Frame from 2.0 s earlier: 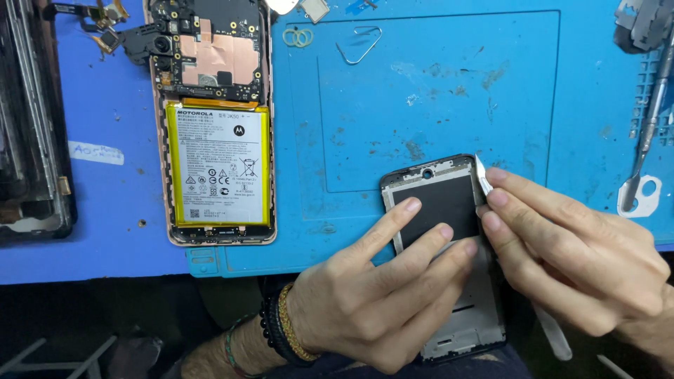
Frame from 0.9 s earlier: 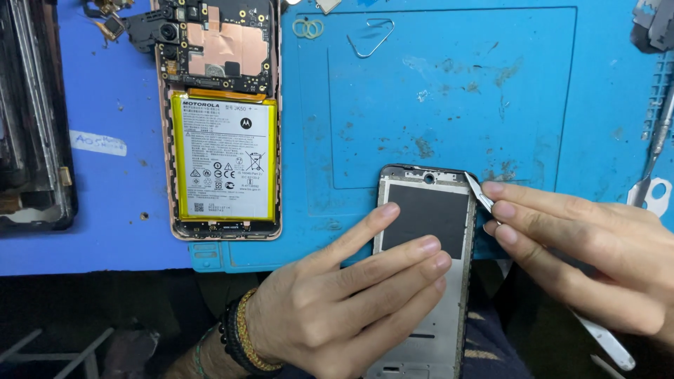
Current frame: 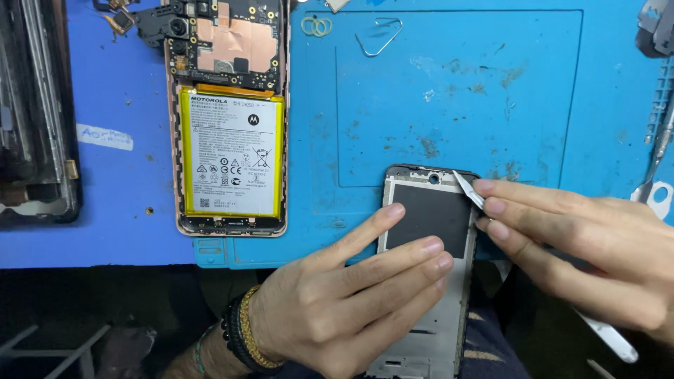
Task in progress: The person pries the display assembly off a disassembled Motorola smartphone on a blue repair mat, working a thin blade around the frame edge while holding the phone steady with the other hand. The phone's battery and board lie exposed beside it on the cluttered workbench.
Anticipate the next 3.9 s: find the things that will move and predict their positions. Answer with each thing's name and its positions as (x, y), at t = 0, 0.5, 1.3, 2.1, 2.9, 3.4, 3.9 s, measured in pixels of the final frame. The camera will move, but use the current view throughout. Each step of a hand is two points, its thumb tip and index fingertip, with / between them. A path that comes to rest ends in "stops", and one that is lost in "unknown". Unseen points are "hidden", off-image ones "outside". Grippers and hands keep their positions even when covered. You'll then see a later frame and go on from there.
metal scalpel: (542, 268) (552, 268) (567, 263) (546, 266) (539, 268) (538, 268) (543, 273)
right hand: (529, 267)/(494, 228) (536, 270)/(500, 224) (534, 266)/(504, 217) (528, 273)/(486, 227) (519, 269)/(487, 231) stops

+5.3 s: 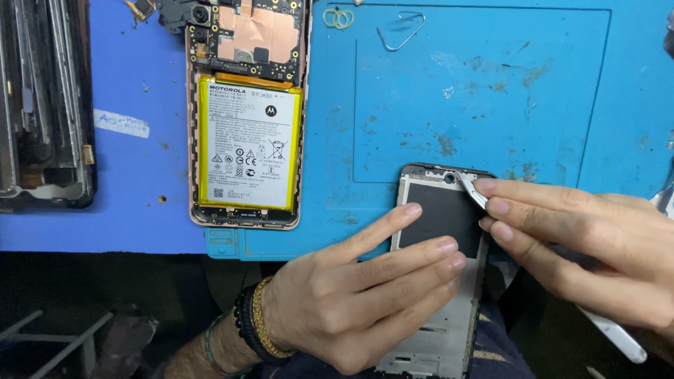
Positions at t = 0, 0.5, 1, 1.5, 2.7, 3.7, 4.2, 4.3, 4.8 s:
metal scalpel: (549, 270) (554, 274) (552, 277) (552, 273) (538, 265) (535, 267) (545, 268) (535, 263) (545, 270)
right hand: (529, 272)/(499, 231) (533, 276)/(507, 248) (546, 261)/(506, 228) (551, 253)/(511, 231) (532, 260)/(495, 234) (521, 253)/(497, 227) (528, 272)/(492, 231) (526, 263)/(494, 229) (532, 264)/(503, 232)

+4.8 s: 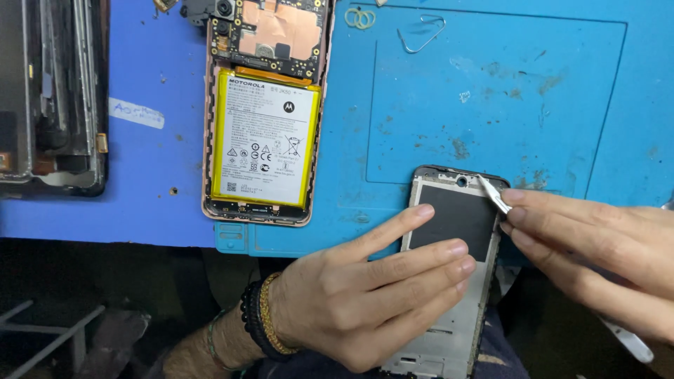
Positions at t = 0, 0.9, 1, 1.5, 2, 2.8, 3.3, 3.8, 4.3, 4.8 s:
metal scalpel: (562, 271) (557, 273) (559, 273) (553, 273) (554, 272) (539, 269) (530, 255) (550, 261) (547, 257) (517, 250)
left hand: (434, 307)/(457, 279) (435, 306)/(457, 279) (434, 306)/(457, 279) (433, 306)/(456, 278) (433, 305)/(453, 278) (428, 310)/(451, 279) (425, 307)/(455, 279) (424, 307)/(452, 280) (425, 310)/(450, 280) (419, 307)/(449, 279)
right hand: (548, 265)/(521, 231) (544, 252)/(510, 237) (547, 250)/(514, 232) (555, 252)/(512, 235) (542, 255)/(505, 232) (530, 268)/(489, 227) (508, 256)/(481, 218) (528, 269)/(488, 220) (527, 277)/(486, 223) (510, 272)/(468, 214)

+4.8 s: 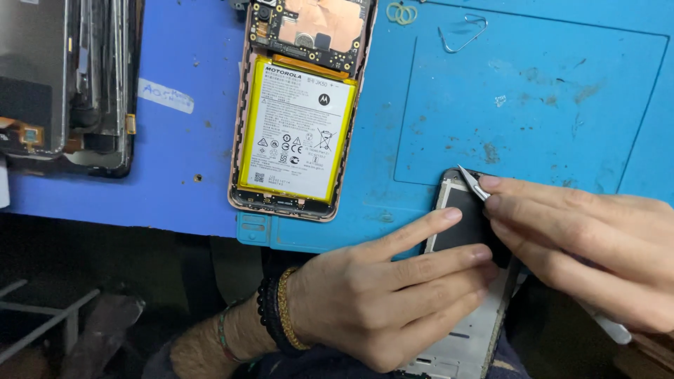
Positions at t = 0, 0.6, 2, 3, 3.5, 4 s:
metal scalpel: (542, 256) (529, 260) (505, 254) (514, 263) stops
right hand: (532, 278)/(494, 218) (512, 260)/(482, 218) (504, 253)/(482, 227) (524, 271)/(483, 232) (523, 272)/(483, 229) (510, 264)/(487, 227)

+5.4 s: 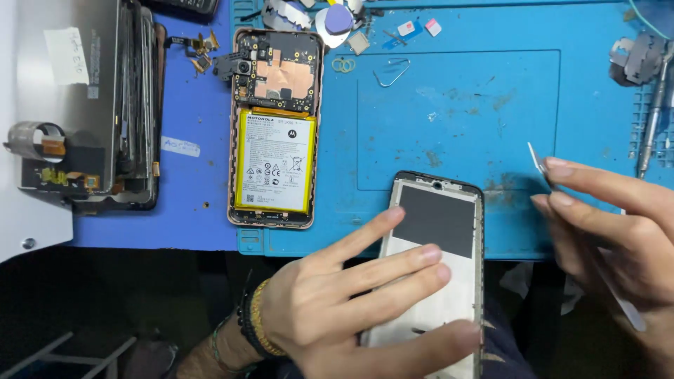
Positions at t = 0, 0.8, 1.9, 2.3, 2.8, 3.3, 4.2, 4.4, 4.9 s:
black and silver phone display frame: (428, 279) (451, 224) (440, 205) (436, 204) stops
metal scalpel: (587, 241) (649, 236) (602, 280) (599, 285) (592, 281) stops
left hand: (420, 343)/(462, 319) (419, 274)/(436, 253) (488, 250)/(505, 211) (478, 251)/(502, 212) (472, 254)/(498, 219) stops
right hand: (548, 201)/(576, 191) (587, 209)/(606, 202) (554, 265)/(554, 229) (566, 264)/(546, 234) (559, 262)/(538, 227) (562, 251)/(553, 242) (562, 247)/(548, 232) (559, 257)/(541, 239) (562, 255)/(537, 235)

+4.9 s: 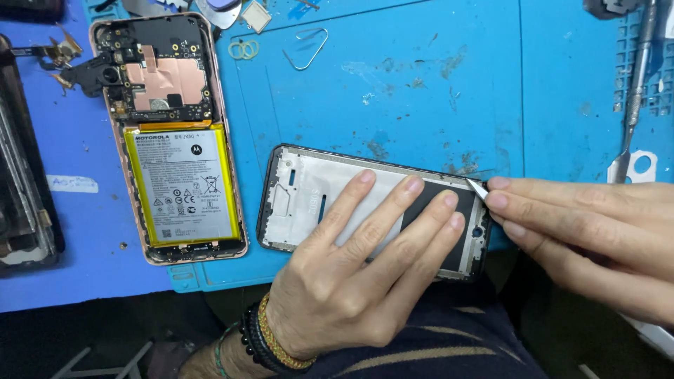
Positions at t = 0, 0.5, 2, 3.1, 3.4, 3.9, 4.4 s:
black and silver phone display frame: (375, 213) (371, 218) (367, 225) (345, 235) (339, 236) stops
metal scalpel: (571, 271) (546, 259) (528, 255) (434, 252) (427, 253) (370, 247) (386, 244)
left hand: (423, 259)/(453, 219) (424, 262)/(448, 216) (402, 275)/(421, 237) (345, 295)/(352, 253) (334, 295)/(347, 251) (339, 305)/(342, 260) (335, 304)/(336, 258)
right hand: (534, 239)/(502, 222) (532, 254)/(488, 218) (514, 251)/(463, 212) (434, 269)/(373, 206) (422, 258)/(362, 205) (383, 272)/(321, 209) (399, 273)/(332, 197)

